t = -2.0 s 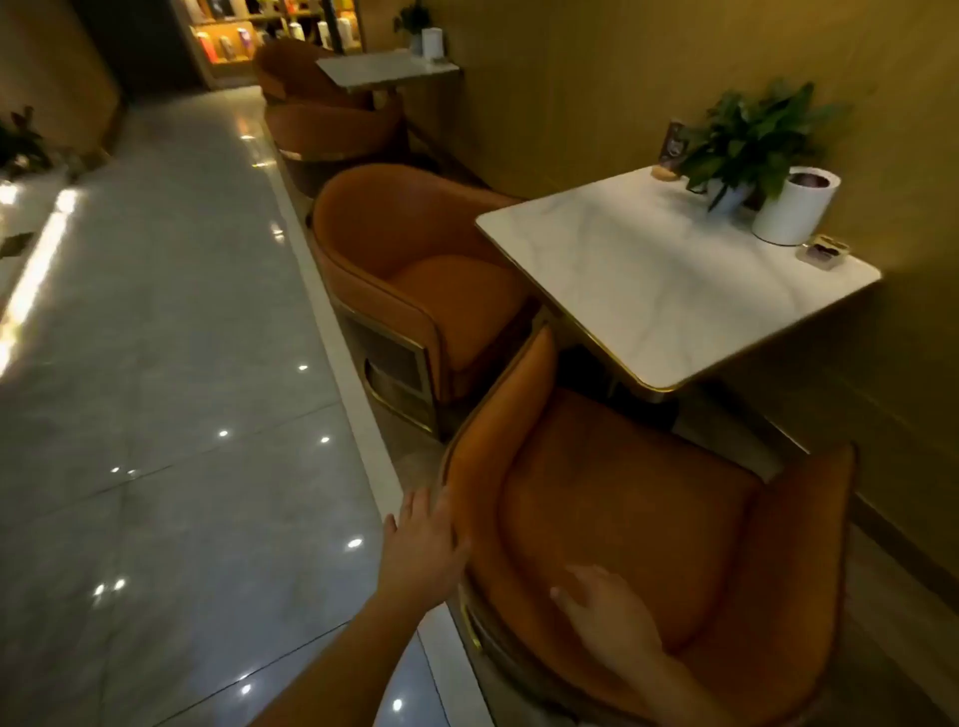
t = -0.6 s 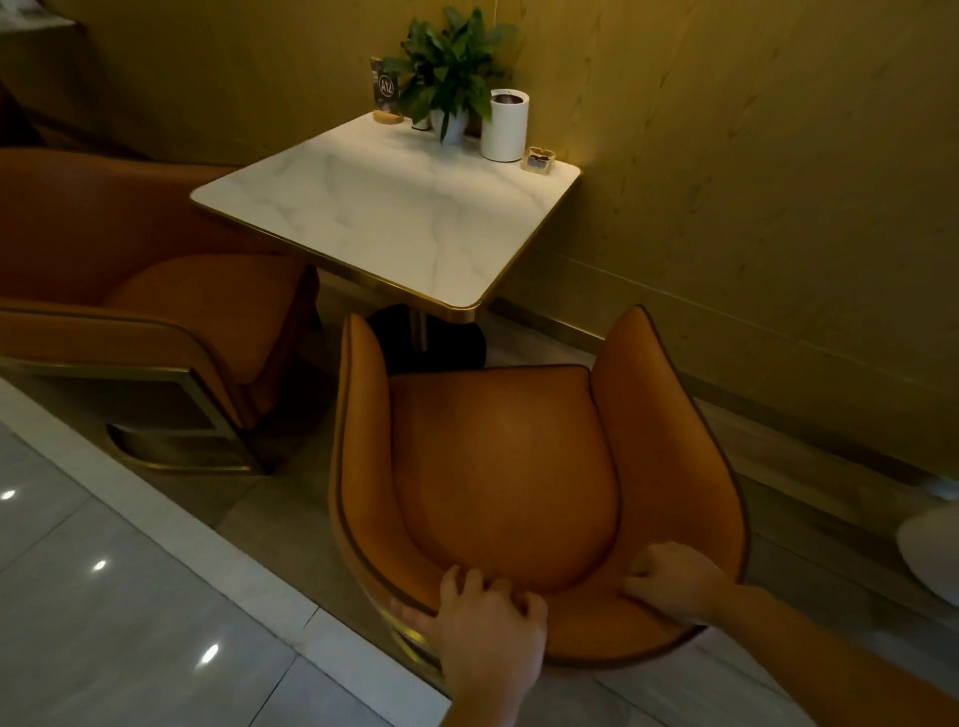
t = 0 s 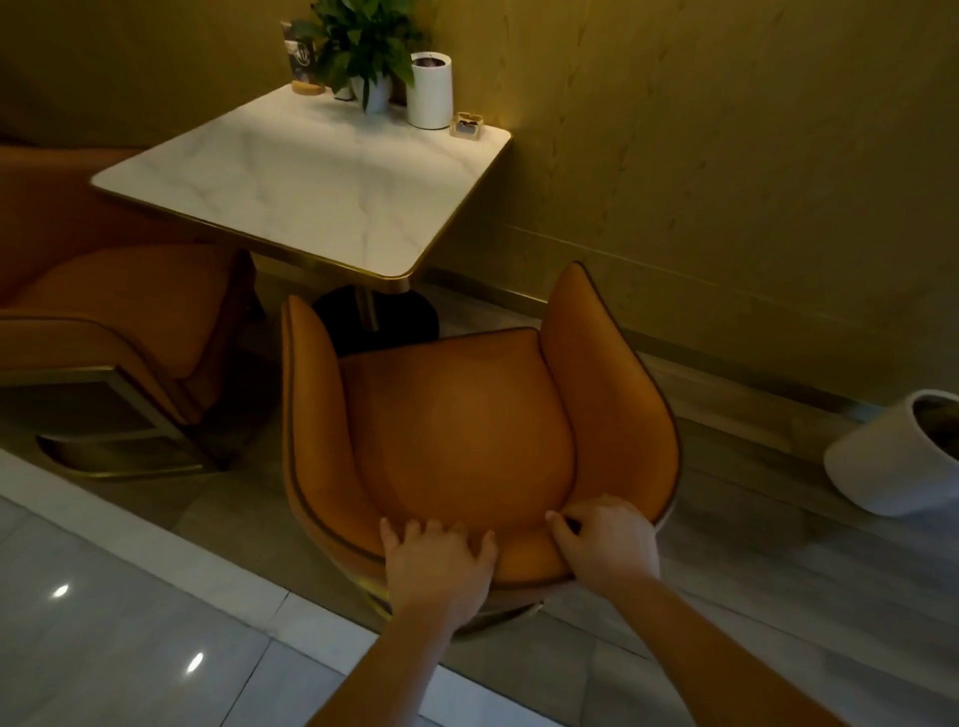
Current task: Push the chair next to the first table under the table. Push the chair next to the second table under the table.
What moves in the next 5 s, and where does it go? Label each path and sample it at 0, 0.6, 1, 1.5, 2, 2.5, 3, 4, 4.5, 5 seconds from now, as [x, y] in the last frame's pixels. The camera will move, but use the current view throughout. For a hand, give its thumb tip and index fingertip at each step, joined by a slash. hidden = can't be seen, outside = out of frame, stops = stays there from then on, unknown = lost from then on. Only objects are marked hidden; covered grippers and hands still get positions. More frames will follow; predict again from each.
orange leather armchair: [468, 447] [519, 434] [545, 397] [560, 343] [578, 289] [589, 284] [592, 280] [440, 380] stops
left hand: [490, 527]/[466, 548] [545, 489]/[517, 530] [612, 436]/[583, 467] [637, 352]/[614, 379] [629, 294]/[610, 318] [629, 284]/[611, 310] [614, 284]/[597, 301] [281, 375]/[249, 360] outside outside
right hand: [550, 508]/[566, 541] [589, 466]/[607, 497] [633, 408]/[647, 429] [643, 333]/[654, 347] [636, 281]/[643, 294] [639, 267]/[645, 279] [630, 267]/[637, 275] [357, 302]/[359, 300] [94, 262]/[113, 268] outside

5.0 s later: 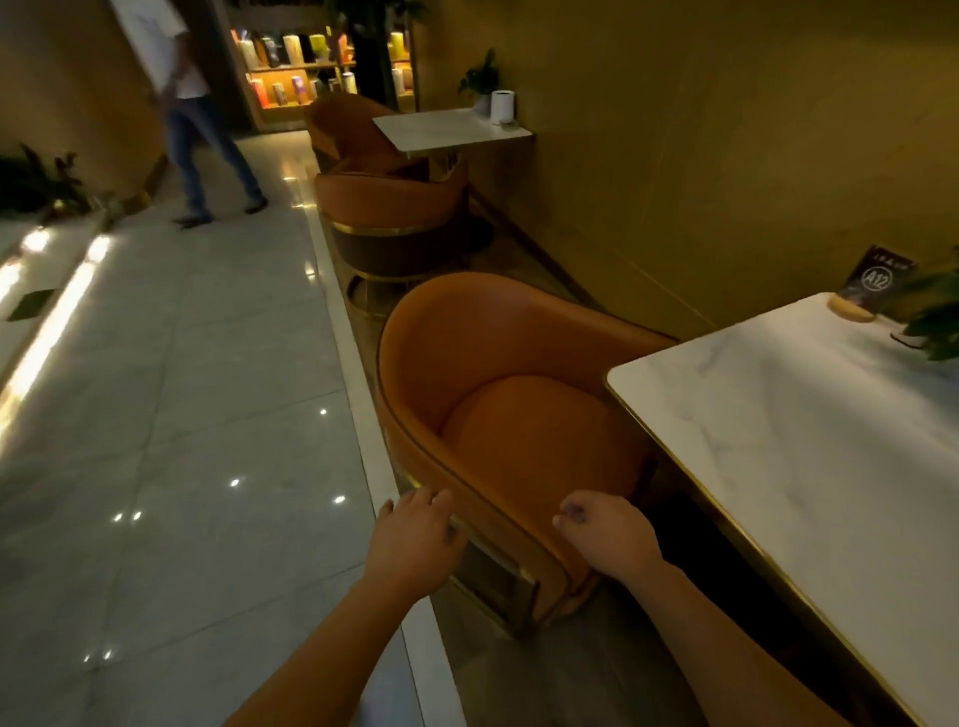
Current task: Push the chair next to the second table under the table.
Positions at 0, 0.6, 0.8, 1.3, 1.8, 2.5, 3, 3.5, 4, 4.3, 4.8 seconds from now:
orange leather armchair: [517, 427] [517, 427] [510, 422] [513, 412] [524, 378] [556, 343] [578, 320] [587, 311] [594, 302] [597, 295] [597, 290]
left hand: [460, 521]/[454, 508] [434, 417]/[439, 409] [431, 420]/[435, 422] [444, 405]/[443, 408] [461, 364]/[460, 367] [506, 319]/[507, 322] [536, 300]/[536, 304] [550, 293]/[551, 297] [557, 292]/[556, 295] stops
right hand: [555, 512]/[560, 505] [476, 458]/[488, 469] [476, 463]/[483, 482] [491, 439]/[492, 466] [505, 393]/[504, 420] [540, 346]/[536, 368] [569, 326]/[564, 346] [584, 320]/[580, 339] [593, 317]/[590, 331] stops

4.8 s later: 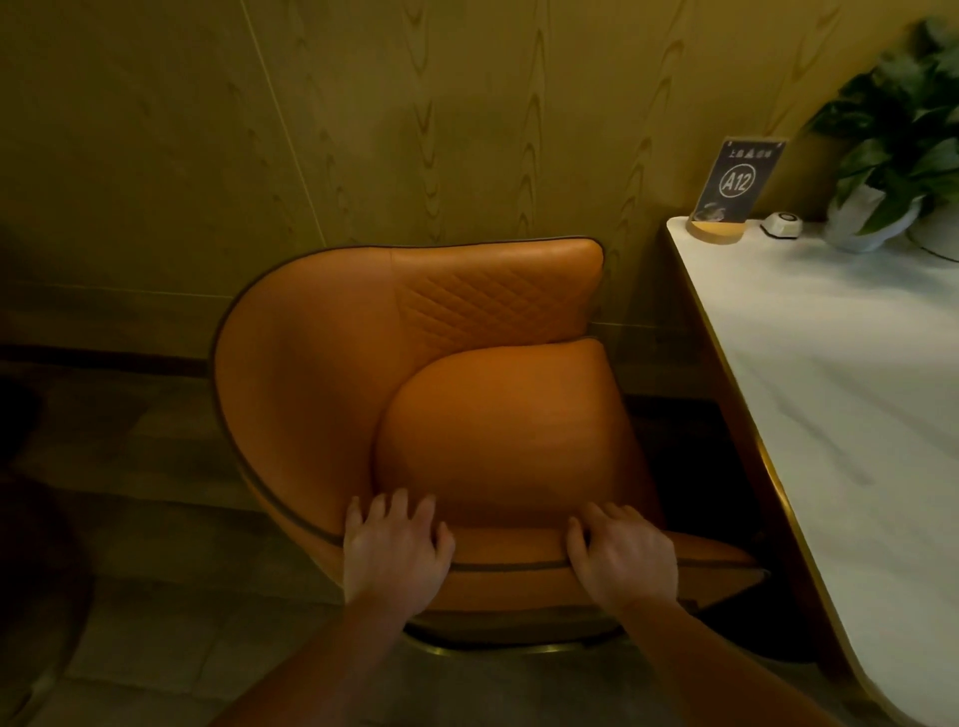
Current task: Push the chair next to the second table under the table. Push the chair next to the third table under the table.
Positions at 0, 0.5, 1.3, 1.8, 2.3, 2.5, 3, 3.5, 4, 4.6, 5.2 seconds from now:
orange leather armchair: [465, 432] outside stops
left hand: [443, 521]/[426, 506] [380, 579]/[351, 511] unknown
right hand: [573, 519]/[583, 542] [548, 519]/[554, 489] outside unknown

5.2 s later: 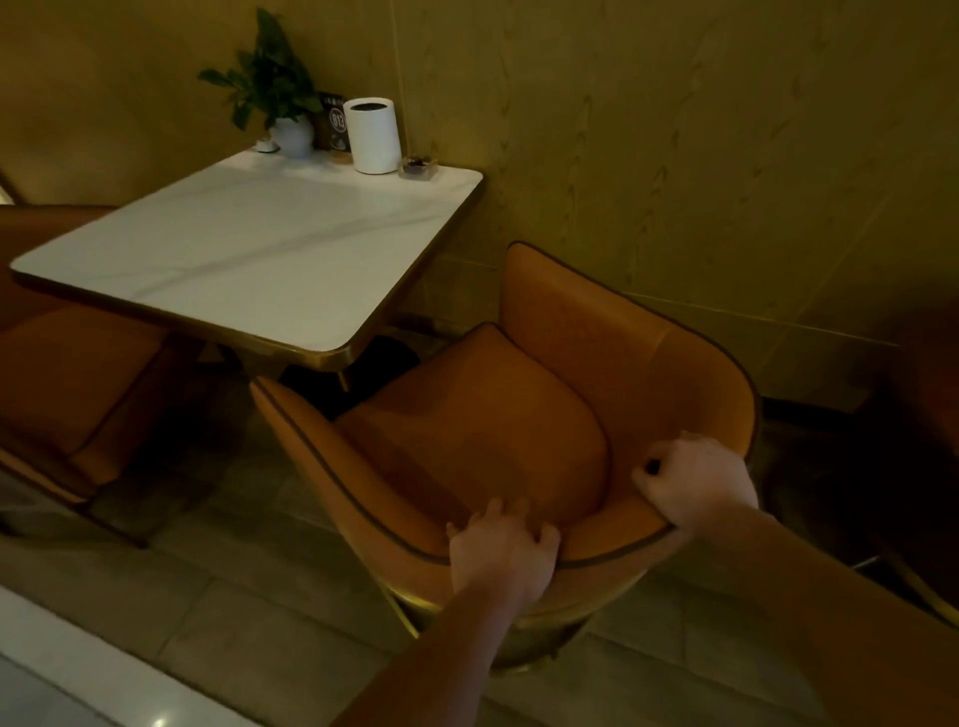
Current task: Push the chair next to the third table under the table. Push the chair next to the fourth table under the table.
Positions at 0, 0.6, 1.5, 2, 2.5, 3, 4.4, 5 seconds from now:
orange leather armchair: [509, 447] [534, 408] [538, 380] [545, 373] [230, 390] stops
left hand: [543, 518]/[527, 508] [604, 430]/[583, 439] [614, 386]/[594, 398] [622, 373]/[585, 358] [613, 341]/[556, 287] [243, 401]/[178, 332] outside outside
right hand: [630, 456]/[637, 471] [668, 375]/[672, 387] [672, 332]/[677, 347] [680, 319]/[690, 332] [677, 305]/[656, 291] [410, 322]/[411, 309] outside outside

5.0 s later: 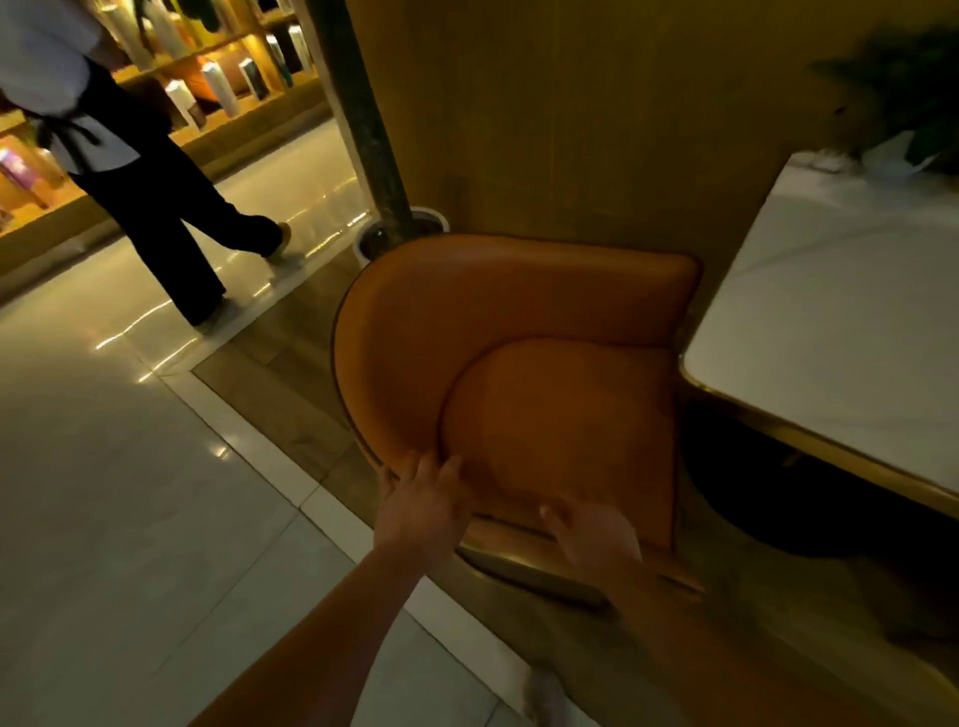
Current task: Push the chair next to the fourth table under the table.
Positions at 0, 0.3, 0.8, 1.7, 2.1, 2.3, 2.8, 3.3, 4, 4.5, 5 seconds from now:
orange leather armchair: [517, 405] [508, 398] [505, 395] [529, 351] [534, 334] [536, 323] [543, 301] [549, 290] [549, 287] [559, 285] [566, 285]
left hand: [467, 495]/[458, 452] [436, 456]/[431, 440] [425, 462]/[428, 443] [474, 378]/[475, 365] [486, 344]/[486, 335] [490, 332]/[488, 325] [499, 301]/[497, 298] [507, 287]/[508, 284] [510, 284]/[508, 287] [509, 276]/[517, 266] [479, 230]/[490, 216]
right hand: [544, 504]/[552, 489] [505, 482]/[521, 485] [511, 485]/[515, 503] [551, 394]/[552, 422] [557, 359]/[557, 388] [561, 346]/[560, 377] [568, 316]/[566, 341] [573, 305]/[574, 328] [577, 301]/[575, 322] [564, 295]/[572, 309] [549, 258]/[559, 269]

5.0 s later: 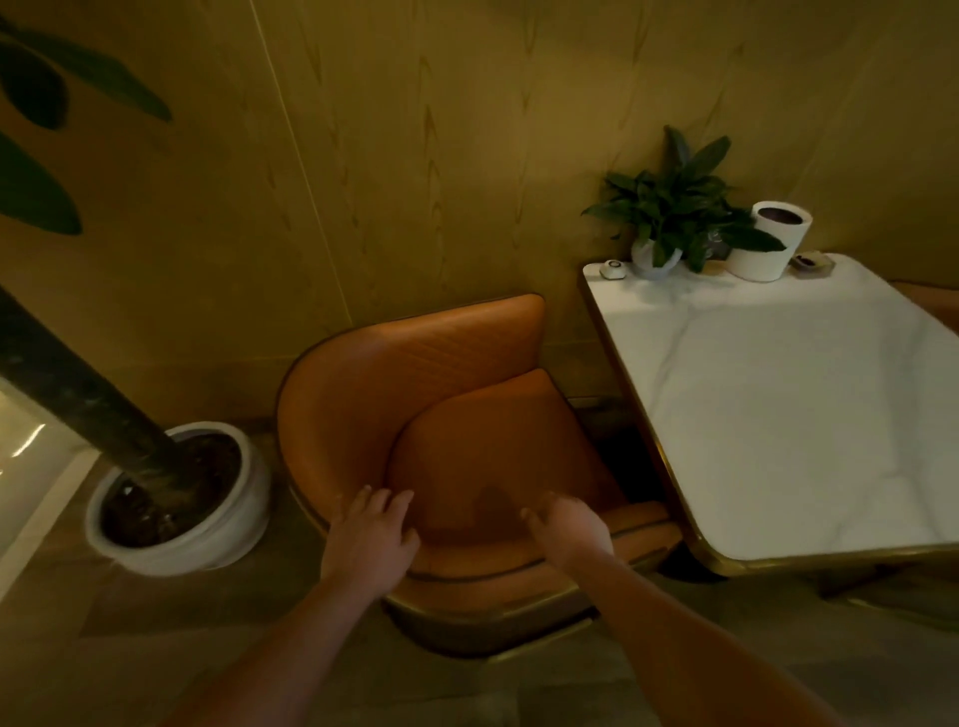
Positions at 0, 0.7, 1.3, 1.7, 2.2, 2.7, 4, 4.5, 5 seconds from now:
orange leather armchair: [462, 468] [462, 468] [462, 468] [454, 462] [454, 461] [443, 445] [459, 431] [462, 425] [466, 423]
left hand: [417, 519]/[409, 482] [322, 455]/[337, 421] [350, 420]/[364, 404] [338, 406]/[354, 399] [381, 379]/[402, 361] [282, 401]/[337, 414] [306, 360]/[346, 382] [311, 357]/[356, 379] [322, 348]/[362, 374]
right hand: [523, 506]/[531, 505] [419, 477]/[435, 480] [446, 488]/[450, 494] [409, 510]/[432, 513] [485, 519]/[528, 516] [281, 409]/[336, 419] [297, 382]/[346, 375] [301, 377]/[358, 381] [311, 368]/[356, 380]

